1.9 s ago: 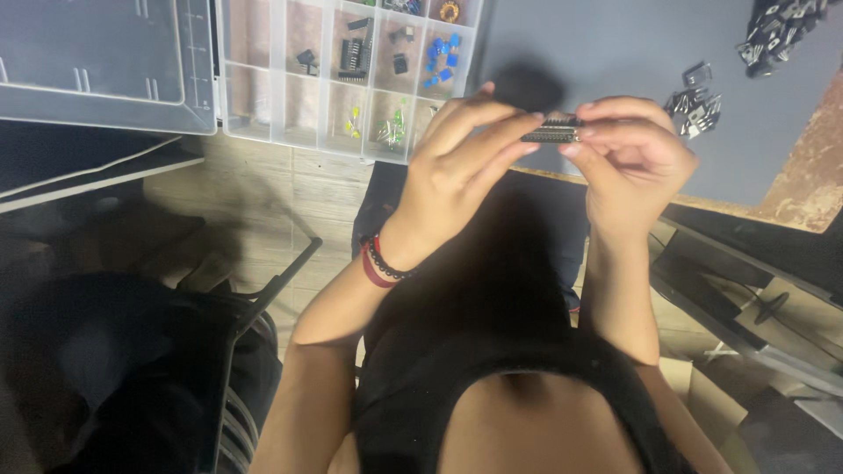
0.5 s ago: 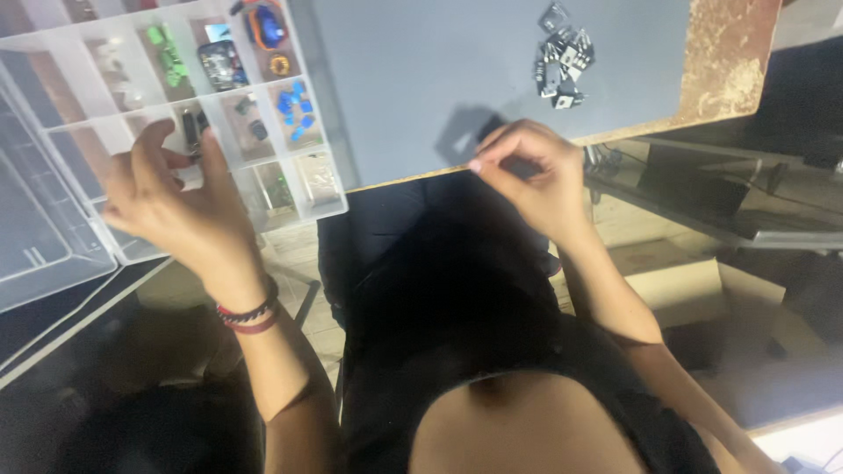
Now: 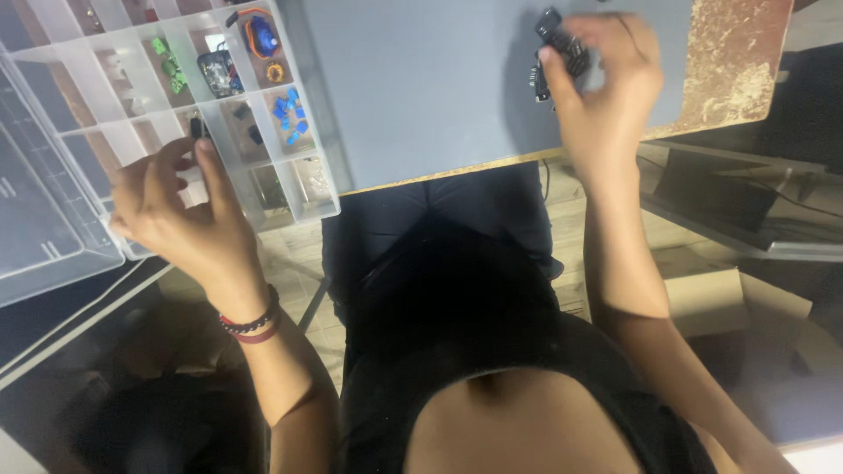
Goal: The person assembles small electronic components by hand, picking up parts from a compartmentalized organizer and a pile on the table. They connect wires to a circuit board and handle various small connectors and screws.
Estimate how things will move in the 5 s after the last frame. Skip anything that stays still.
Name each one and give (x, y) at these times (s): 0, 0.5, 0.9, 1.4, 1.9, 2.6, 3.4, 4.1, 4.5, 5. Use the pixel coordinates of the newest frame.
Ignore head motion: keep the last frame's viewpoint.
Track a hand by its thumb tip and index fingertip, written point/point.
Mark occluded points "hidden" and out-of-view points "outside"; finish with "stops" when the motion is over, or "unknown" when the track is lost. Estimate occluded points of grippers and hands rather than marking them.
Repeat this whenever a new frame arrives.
flat black multi-pin component: (549, 22) (527, 11) (422, 78) (395, 90) (398, 100) (395, 107) (390, 126) (386, 113) (382, 120) (379, 116)
left hand: (197, 141)/(194, 139) (260, 155)/(257, 148) (391, 120)/(371, 80) (380, 115)/(368, 86) (384, 122)/(370, 100) (384, 126)/(374, 105) (372, 147)/(364, 123) (380, 132)/(371, 109) (364, 132)/(373, 123) (365, 130)/(366, 123)
right hand: (551, 50)/(565, 35) (527, 15)/(523, 8) (421, 76)/(430, 65) (404, 85)/(398, 74) (406, 90)/(398, 90) (399, 98)/(392, 103) (399, 112)/(396, 112) (381, 112)/(392, 103) (381, 126)/(383, 114) (384, 118)/(386, 114)

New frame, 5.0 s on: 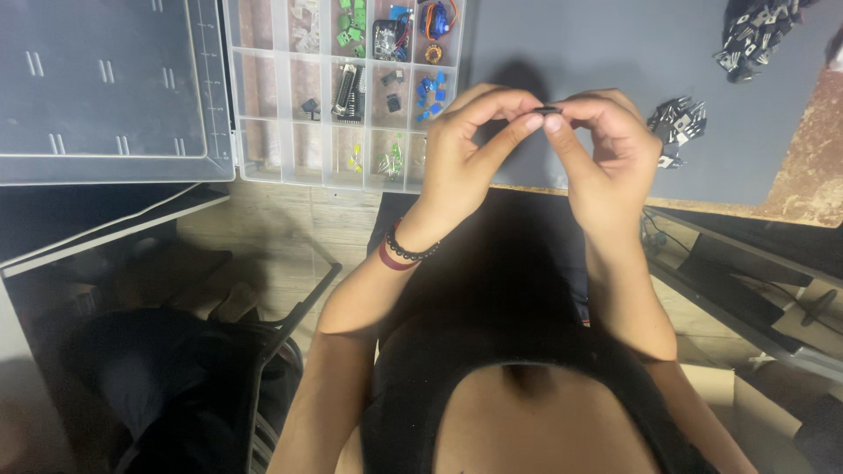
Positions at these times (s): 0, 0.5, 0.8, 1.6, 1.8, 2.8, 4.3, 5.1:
flat black multi-pin component: (547, 111) (533, 116) (518, 116) outside outside (270, 25) stops
left hand: (537, 118)/(538, 113) (526, 136)/(530, 93) (496, 126)/(507, 113) outside (241, 5)/outside (302, 30)/outside (579, 154)/(592, 150) (583, 148)/(597, 140)
right hand: (549, 114)/(551, 112) (542, 112)/(552, 122) (536, 122)/(532, 129) (534, 104)/(537, 115) (542, 103)/(543, 112) (691, 102)/(708, 104) unknown

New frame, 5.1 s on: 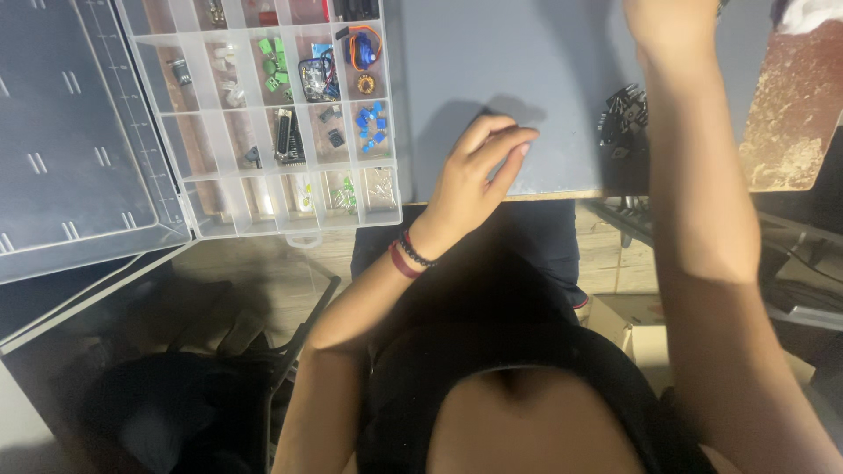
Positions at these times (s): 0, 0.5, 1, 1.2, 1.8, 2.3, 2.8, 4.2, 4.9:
tiny black transistor: hidden (531, 43) (458, 122) (447, 123) (460, 126) (487, 122) (490, 125) (256, 193) (262, 191)
left hand: (520, 148)/(533, 137) (471, 139)/(474, 112) (426, 146)/(427, 128) (412, 147)/(408, 131) (427, 145)/(445, 131) (449, 147)/(445, 121) (467, 152)/(465, 131) (255, 199)/(242, 194) (493, 135)/(489, 129)

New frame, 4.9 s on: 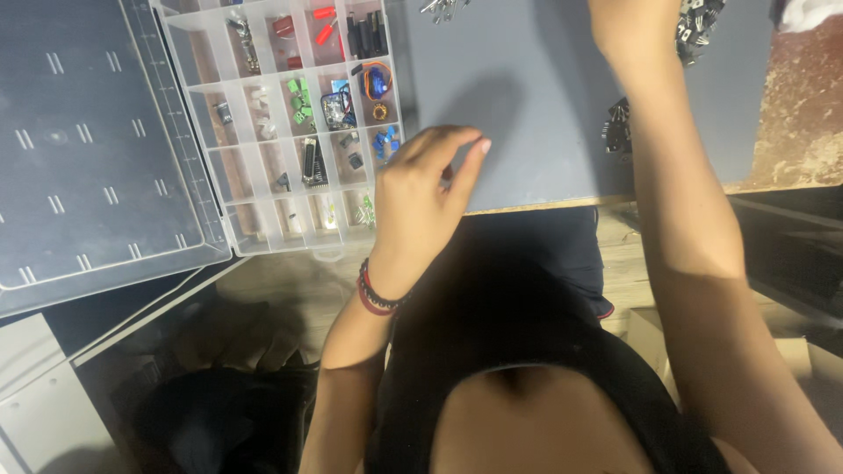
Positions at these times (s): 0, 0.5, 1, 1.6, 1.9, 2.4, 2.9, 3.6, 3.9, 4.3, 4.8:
tiny black transistor: hidden (534, 33) (507, 103) (491, 136) (494, 138) (485, 137) (475, 152) hidden hidden hidden (288, 218)
left hand: (480, 147)/(478, 141) (500, 96)/(502, 63) (498, 109)/(506, 83) (485, 140)/(488, 125) (486, 142)/(493, 133) (477, 152)/(478, 143) (462, 166)/(468, 146) (246, 225)/(247, 223) (255, 222)/(261, 211) (325, 195)/(322, 190) (510, 202)/(516, 196)

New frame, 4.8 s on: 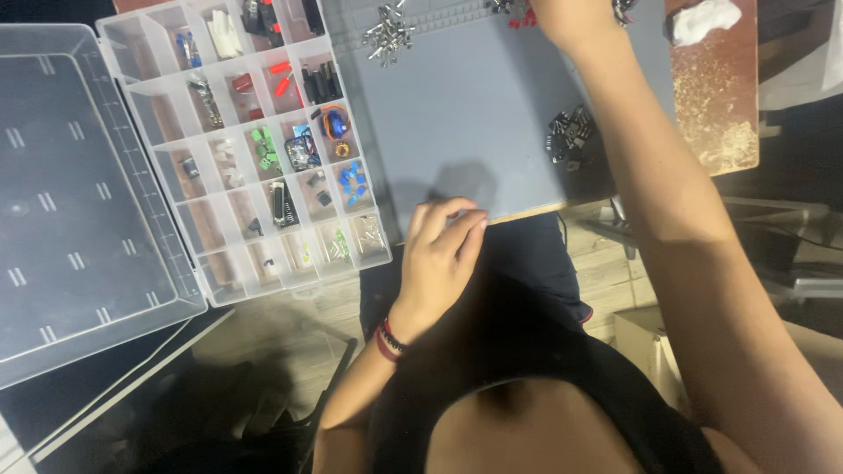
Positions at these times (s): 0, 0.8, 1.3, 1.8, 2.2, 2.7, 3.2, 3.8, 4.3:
tiny black transistor: hidden (446, 164) (454, 178) (446, 176) (435, 186) (438, 188) (443, 188) (426, 189) (429, 183)
left hand: (479, 220)/(483, 214) (444, 171)/(454, 154) (463, 184)/(460, 171) (451, 179)/(451, 164) (442, 189)/(444, 173) (442, 187)/(445, 171) (459, 198)/(458, 183) (437, 193)/(439, 179) (438, 186)/(435, 167)

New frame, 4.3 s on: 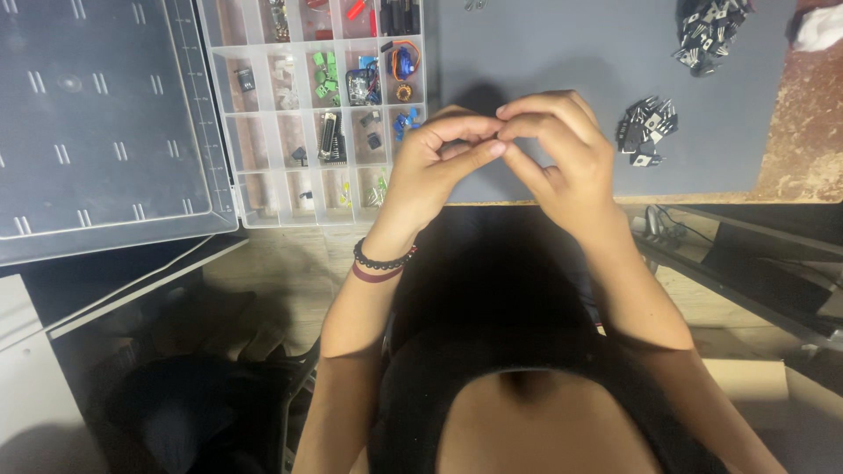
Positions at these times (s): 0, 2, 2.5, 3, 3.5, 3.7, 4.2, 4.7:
tiny black transistor: (499, 140) (310, 188) stops
tiny black transistor: hidden hidden hidden (596, 9) (543, 64) (527, 64) (518, 78) (512, 89)
left hand: (505, 147)/(505, 127) (544, 194)/(552, 190) (560, 184)/(561, 189) (523, 112)/(531, 90) (532, 73)/(542, 52) (514, 68)/(519, 59) (502, 82)/(509, 76) (493, 93)/(504, 88)

